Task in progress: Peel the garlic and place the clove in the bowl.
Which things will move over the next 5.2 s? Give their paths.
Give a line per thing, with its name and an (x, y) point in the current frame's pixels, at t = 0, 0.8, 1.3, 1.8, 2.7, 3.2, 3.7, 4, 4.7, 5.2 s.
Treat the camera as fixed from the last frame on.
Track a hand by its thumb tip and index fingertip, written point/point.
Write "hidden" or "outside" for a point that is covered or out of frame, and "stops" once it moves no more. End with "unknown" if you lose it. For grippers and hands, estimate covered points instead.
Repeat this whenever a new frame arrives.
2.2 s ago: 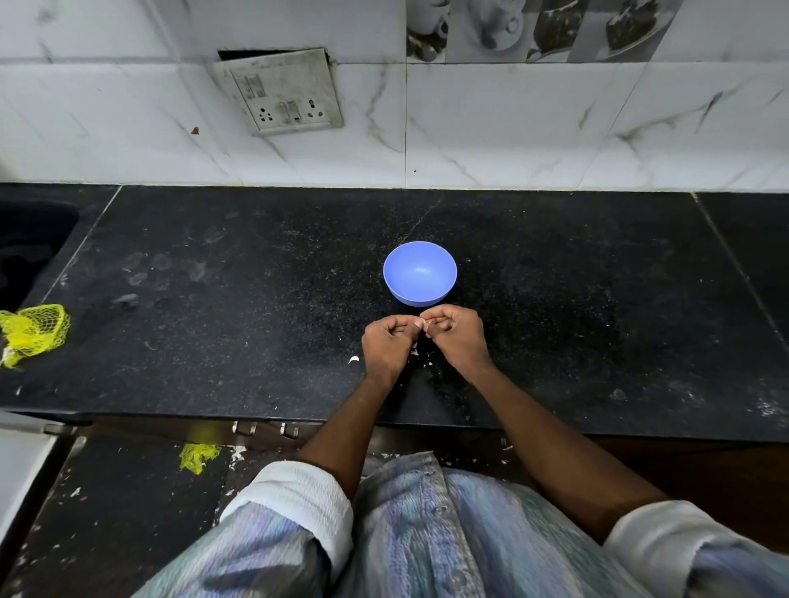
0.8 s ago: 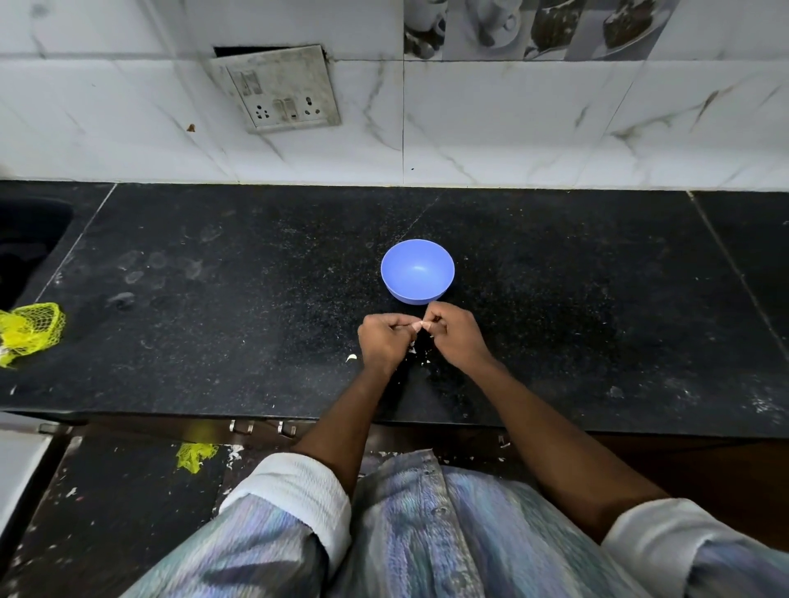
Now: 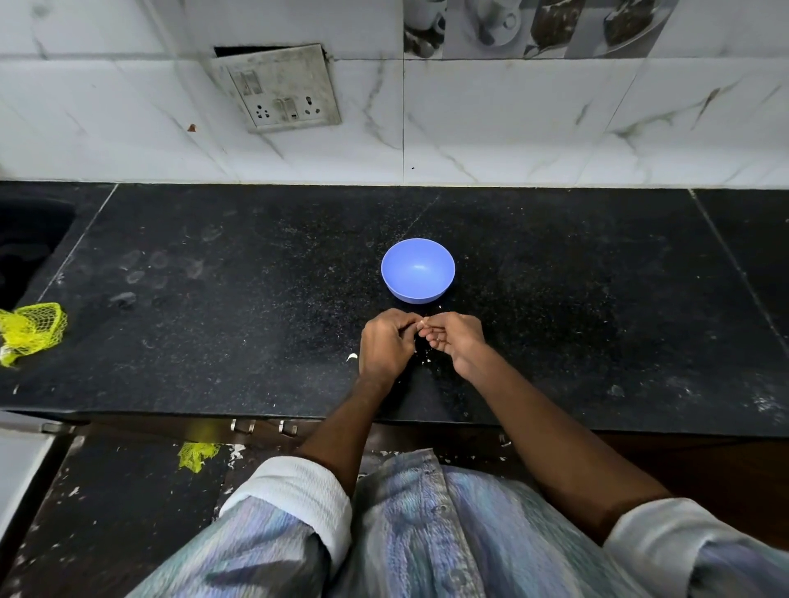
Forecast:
left hand: (413, 328)/(421, 320) (413, 327)/(415, 318) (421, 321)/(419, 313) (416, 325)/(419, 311) (421, 324)/(417, 316) (407, 320)/(417, 313) (420, 325)/(424, 326) (420, 326)/(423, 331) (427, 320)/(427, 324) (428, 322)/(430, 325)

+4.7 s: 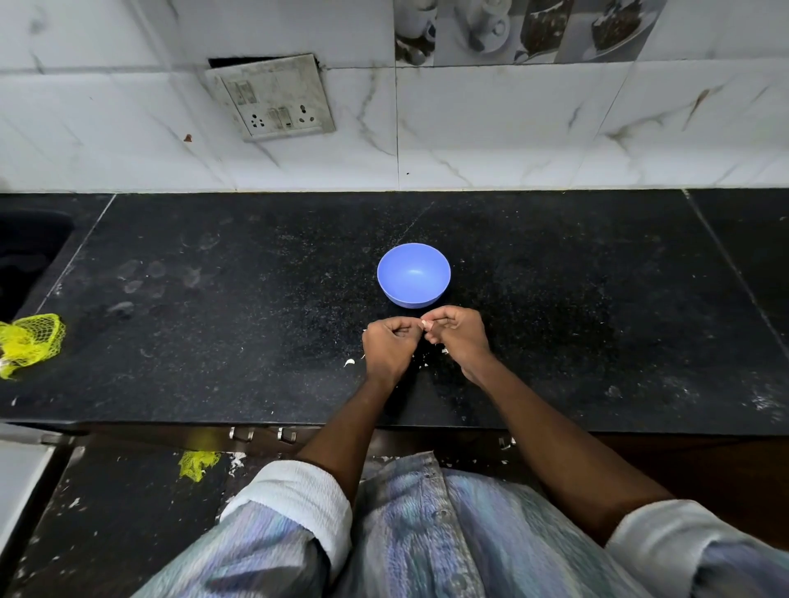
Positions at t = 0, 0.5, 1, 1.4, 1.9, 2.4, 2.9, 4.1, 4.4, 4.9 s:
right hand: (428, 329)/(424, 325) (428, 327)/(423, 321) (424, 329)/(420, 321) (429, 329)/(423, 322) (424, 327)/(417, 316) (426, 318)/(424, 322) (434, 312)/(429, 334) (429, 319)/(424, 316) (429, 320)/(425, 318) (430, 327)/(426, 320)

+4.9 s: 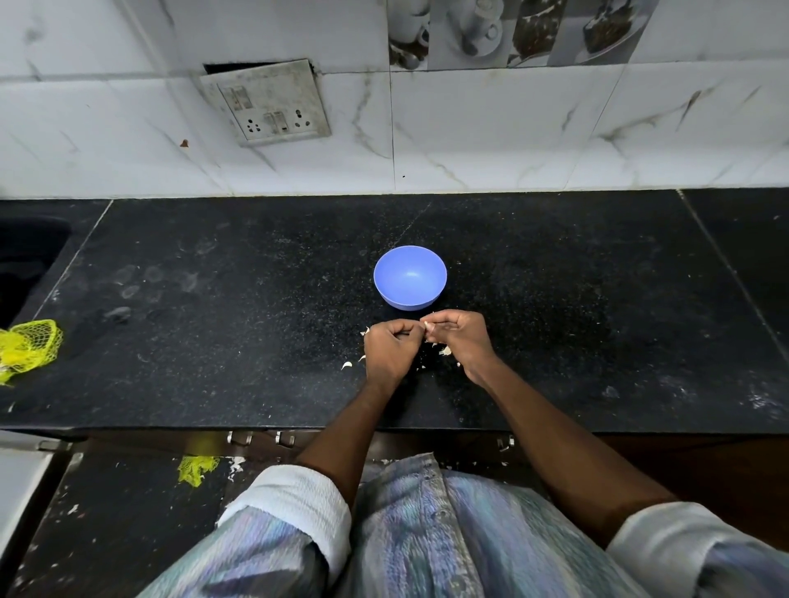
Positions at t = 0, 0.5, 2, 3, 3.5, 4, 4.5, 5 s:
left hand: (420, 329)/(426, 333) (419, 330)/(424, 332) (416, 326)/(424, 329) (420, 333)/(419, 332) (421, 330)/(422, 327) (410, 331)/(417, 327) (403, 328)/(407, 327) (420, 330)/(421, 328)

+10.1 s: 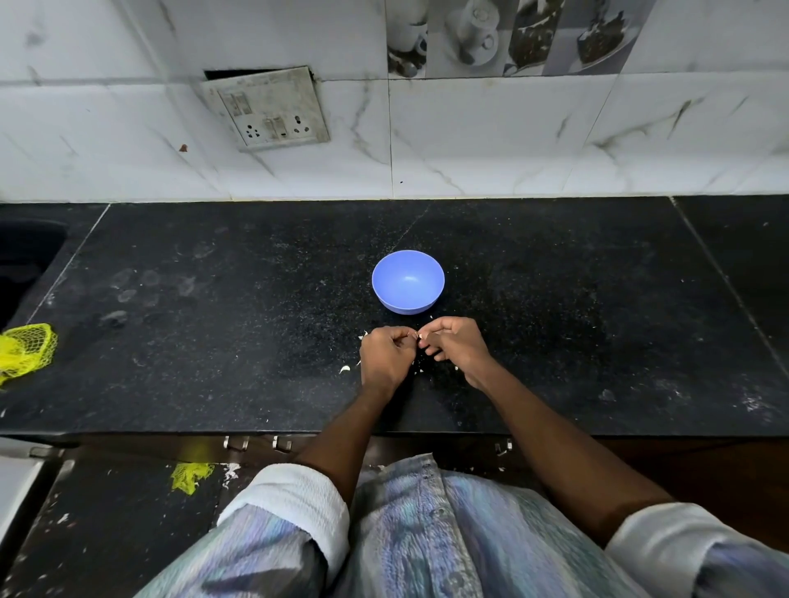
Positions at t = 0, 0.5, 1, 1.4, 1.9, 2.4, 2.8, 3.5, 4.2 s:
left hand: (408, 339)/(417, 338) (409, 342)/(422, 334) (413, 344)/(422, 335) (409, 340)/(414, 337) (394, 344)/(409, 333) (391, 340)/(411, 328) (423, 337)/(420, 325) (407, 331)/(406, 336) (410, 332)/(411, 333)

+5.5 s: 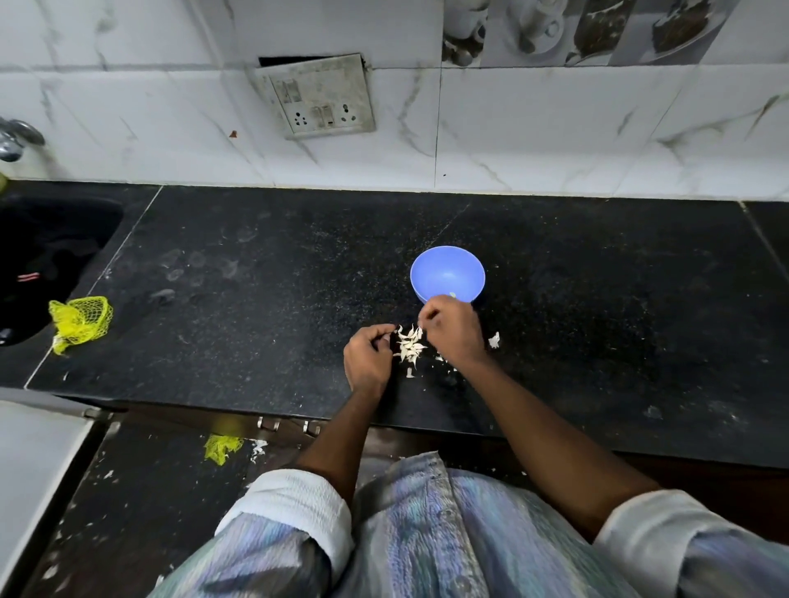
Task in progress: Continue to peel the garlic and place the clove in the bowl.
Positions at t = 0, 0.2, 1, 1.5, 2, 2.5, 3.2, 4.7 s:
small white garlic clove: hidden hidden hidden (407, 335) (451, 332) (457, 335) stops
left hand: (382, 341)/(391, 330) (379, 361)/(390, 343) (376, 368)/(385, 351) (397, 347)/(407, 330) (448, 338)/(447, 328) (451, 337)/(454, 337) (454, 337)/(451, 356) (445, 340)/(452, 337)
right hand: (427, 325)/(426, 326) (424, 358)/(415, 349) (412, 354)/(405, 349) (421, 351)/(409, 346) (451, 341)/(450, 333) (457, 341)/(456, 335) stops

